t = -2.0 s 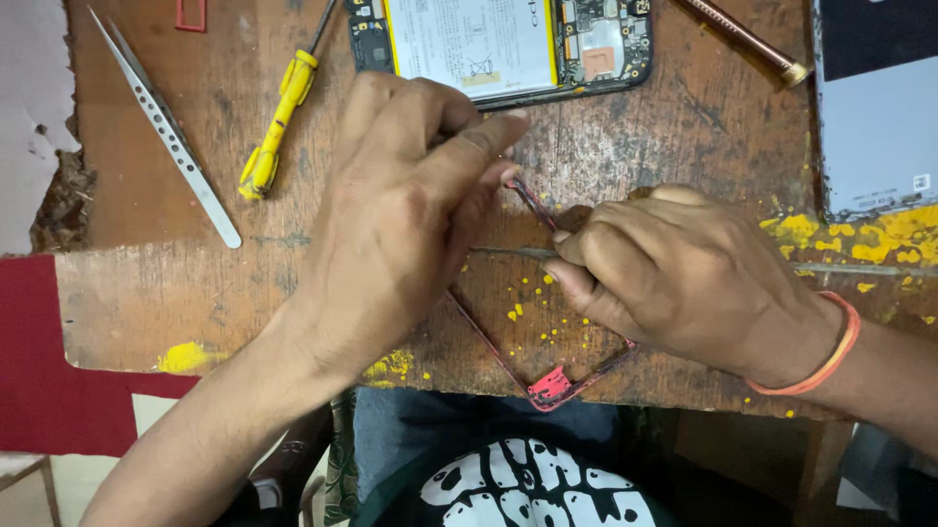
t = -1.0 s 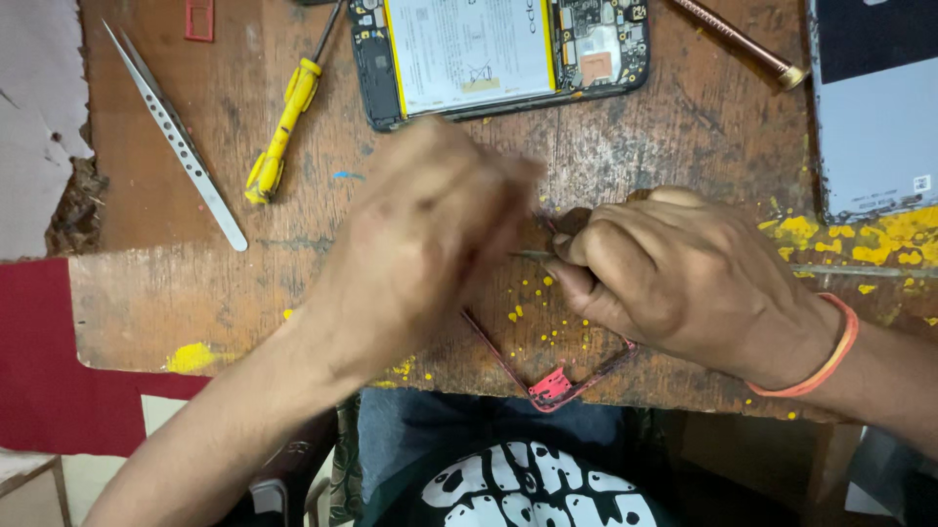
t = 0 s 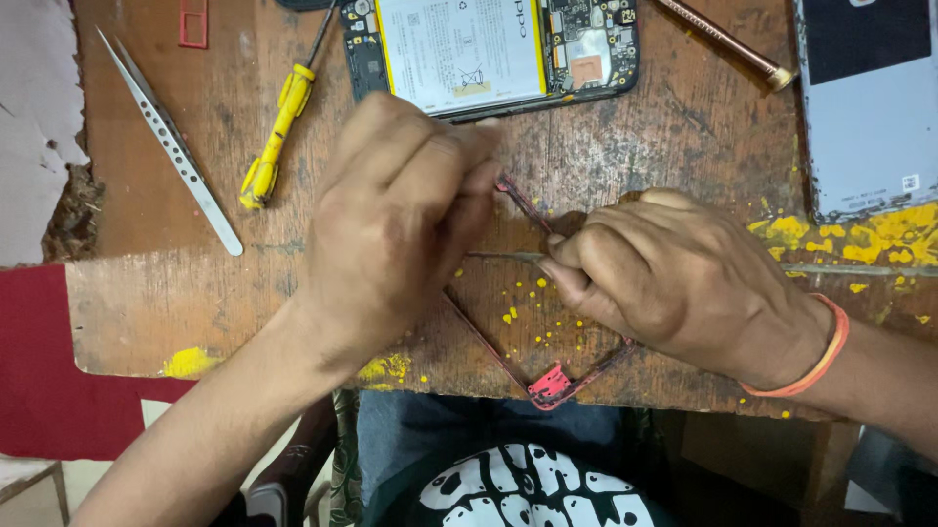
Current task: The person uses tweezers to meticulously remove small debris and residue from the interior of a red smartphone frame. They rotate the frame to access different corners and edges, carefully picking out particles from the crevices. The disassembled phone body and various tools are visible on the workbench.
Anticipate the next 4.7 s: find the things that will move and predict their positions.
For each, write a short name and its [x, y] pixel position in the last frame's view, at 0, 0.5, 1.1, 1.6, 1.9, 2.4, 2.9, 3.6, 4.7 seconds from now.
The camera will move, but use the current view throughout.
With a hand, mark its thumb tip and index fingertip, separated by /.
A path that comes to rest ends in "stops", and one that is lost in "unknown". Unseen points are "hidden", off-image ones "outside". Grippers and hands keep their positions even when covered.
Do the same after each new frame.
red smartphone frame: [523, 287] [523, 286] [505, 273] [513, 290] [498, 351] [489, 225] [470, 197] [472, 220] [472, 238]
small round silver metal tool: hidden [487, 183] [403, 95] [469, 101] [515, 105] [603, 113] hidden hidden hidden
left hand: [496, 161]/[494, 137] [497, 188]/[505, 159] [402, 118]/[384, 88] [414, 311]/[399, 296] [424, 308]/[417, 297] [575, 147]/[601, 78] [578, 214]/[594, 161] [573, 143]/[614, 53] [566, 209]/[623, 77]
right hand: [550, 274]/[600, 268] [557, 268]/[609, 272] [550, 264]/[596, 259] [496, 268]/[468, 154] [498, 273]/[529, 207] [583, 205]/[562, 166] [585, 232]/[570, 141] [582, 230]/[560, 142] [577, 230]/[552, 160]

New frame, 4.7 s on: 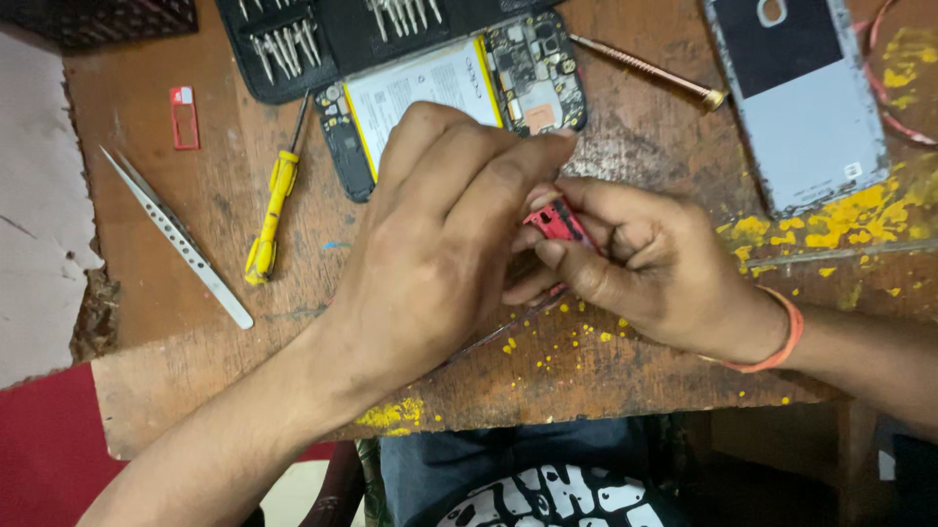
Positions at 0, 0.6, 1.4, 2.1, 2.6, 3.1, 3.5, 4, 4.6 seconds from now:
red smartphone frame: [469, 278] [471, 278] [466, 272] [467, 276] [467, 281] [476, 299] [470, 292] [468, 293] [499, 315]
left hand: [543, 245]/[563, 140] [560, 262]/[577, 164] [557, 258]/[567, 222] [549, 233]/[557, 206] [544, 245]/[555, 206] [559, 245]/[557, 206] [524, 215]/[528, 190] [488, 197]/[512, 165] [540, 226]/[521, 206]
right hand: [560, 258]/[529, 198] [558, 264]/[531, 213] [559, 276]/[537, 199] [567, 272]/[536, 201] [555, 267]/[535, 227] [536, 261]/[501, 211] [553, 266]/[518, 207] [564, 253]/[523, 208] [580, 220]/[566, 220]

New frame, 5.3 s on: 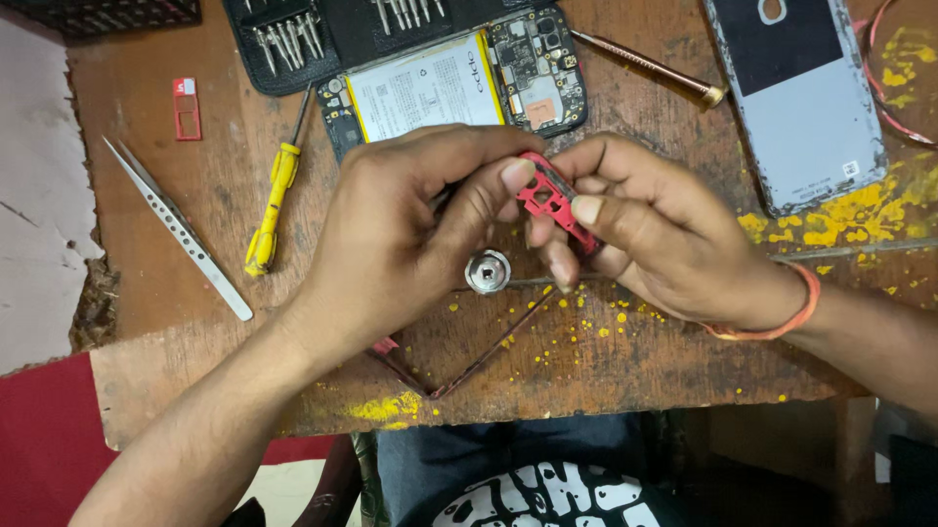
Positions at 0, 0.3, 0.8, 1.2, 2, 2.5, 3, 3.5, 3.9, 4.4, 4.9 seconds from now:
red smartphone frame: [481, 278] [483, 276] [499, 291] [499, 297] [488, 314] [488, 305] [481, 302] [499, 318] [494, 317] [500, 337] [499, 352]
perforated steel tweezers: [179, 233] [179, 233] [179, 233] [179, 233] [179, 233] [179, 233] [179, 233] [179, 233] [179, 233] [179, 260] [98, 385]
left hand: [512, 177]/[532, 148] [511, 180]/[533, 149] [519, 200]/[540, 162] [538, 211]/[557, 172] [528, 204]/[543, 196] [532, 195]/[543, 194] [521, 193]/[542, 193] [449, 178]/[453, 160] [129, 328]/[128, 310] [151, 301]/[146, 249] [183, 324]/[156, 297]
right hand: [588, 204]/[538, 189] [580, 200]/[547, 203] [579, 198]/[563, 220] [587, 198]/[562, 220] [560, 230]/[587, 207] [563, 211]/[581, 186] [568, 206]/[576, 178] [576, 246]/[528, 206] [568, 252]/[533, 209] [615, 346]/[521, 234] [616, 360]/[531, 243]

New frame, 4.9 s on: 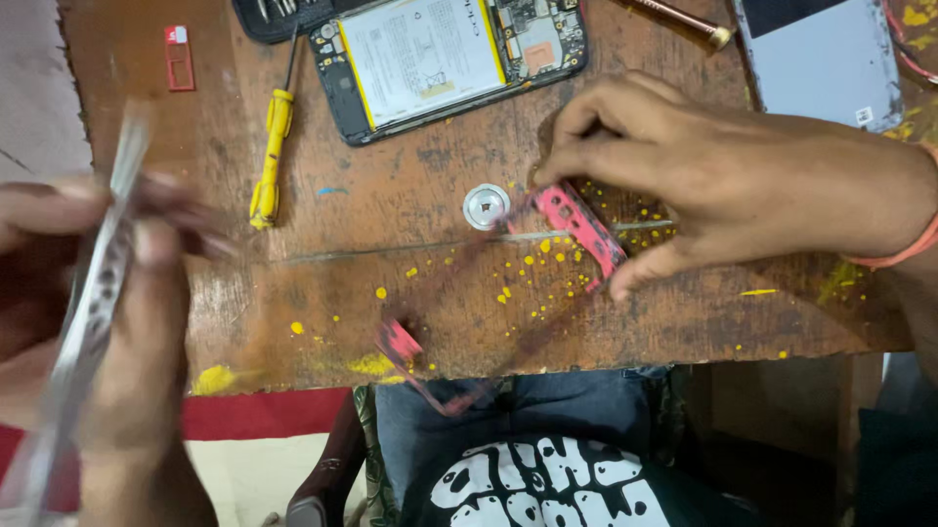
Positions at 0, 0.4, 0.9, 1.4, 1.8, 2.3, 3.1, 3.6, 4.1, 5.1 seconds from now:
red smartphone frame: [501, 297] [516, 301] [463, 266] [469, 243] [459, 227] [458, 228] [458, 228] [461, 226] [459, 228] [446, 238]
perforated steel tweezers: [88, 315] [408, 264] [347, 214] [467, 284] [447, 314] [438, 291] [442, 292] [438, 289] [445, 286] [453, 285]
left hand: [167, 244]/[139, 214] [470, 240]/[457, 206] [425, 206]/[413, 148] [531, 237]/[533, 219] [538, 207]/[520, 205] [531, 211]/[502, 195] [538, 199]/[522, 179] [520, 210]/[498, 198] [521, 225]/[495, 217] [509, 236]/[485, 220]
right hand: [625, 307]/[537, 179] [639, 303]/[544, 177] [601, 292]/[535, 153] [608, 287]/[548, 143] [596, 286]/[547, 128] [591, 284]/[546, 131] [597, 286]/[549, 135] [601, 279]/[551, 131] [593, 289]/[551, 133] [598, 287]/[549, 144]

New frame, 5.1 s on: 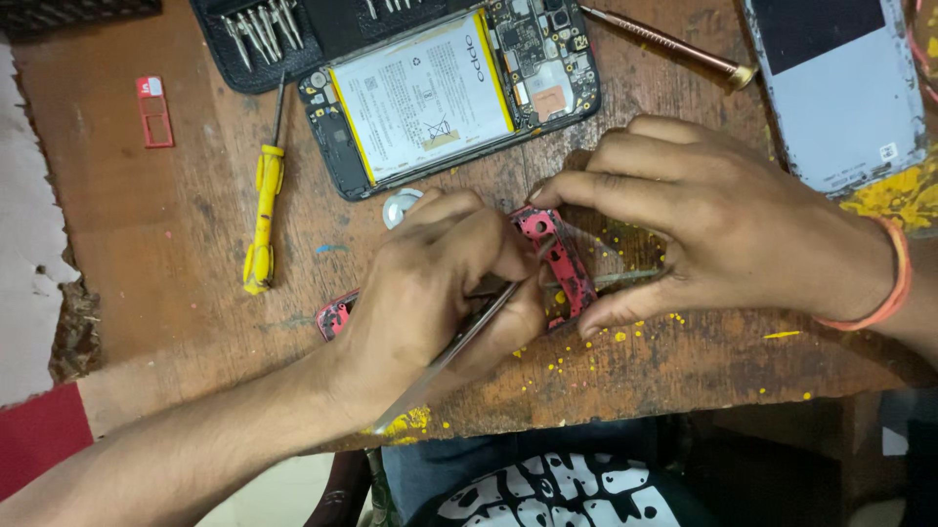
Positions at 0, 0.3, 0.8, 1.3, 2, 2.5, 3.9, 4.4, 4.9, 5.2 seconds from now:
red smartphone frame: [457, 293] [456, 294] [457, 298] [458, 295] [459, 296] [458, 292] [472, 289] [453, 307] [448, 318] [449, 320]
perforated steel tweezers: [466, 337] [464, 344] [463, 341] [467, 341] [474, 345] [470, 337] [487, 340] [465, 318] [455, 289] [454, 284]
left hand: [527, 300]/[505, 290] [530, 307]/[508, 291] [528, 299]/[505, 289] [533, 304]/[507, 288] [536, 304]/[507, 295] [527, 300]/[509, 286] [552, 303]/[528, 275] [542, 309]/[504, 278] [517, 262]/[490, 237] [515, 258]/[487, 229]
right hand: [613, 336]/[557, 196] [613, 333]/[556, 197] [605, 341]/[556, 197] [607, 341]/[555, 194] [603, 337]/[549, 198] [611, 329]/[546, 193] [614, 336]/[559, 177] [602, 340]/[553, 215] [606, 263]/[588, 222] [616, 261]/[584, 209]

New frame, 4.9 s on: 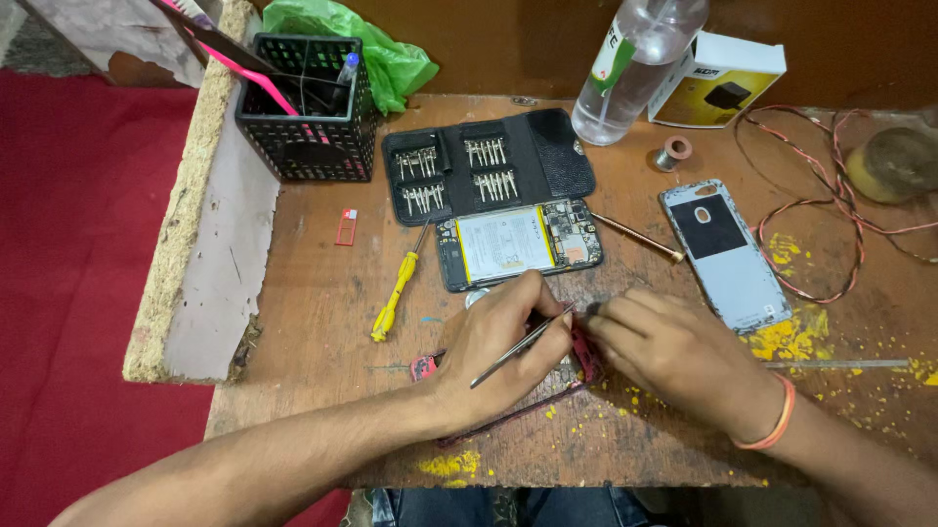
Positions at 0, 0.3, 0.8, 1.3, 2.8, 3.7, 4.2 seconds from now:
red smartphone frame: [509, 375] [510, 375] [510, 370] [510, 369] [512, 348] stops
perforated steel tweezers: [522, 346] [522, 343] [523, 339] [516, 351] [518, 367] stops
right hand: [607, 354]/[597, 326] [614, 350]/[595, 316] [608, 354]/[603, 336] [611, 358]/[596, 339] [630, 298]/[612, 276] [602, 384]/[578, 293] [601, 388]/[576, 294]

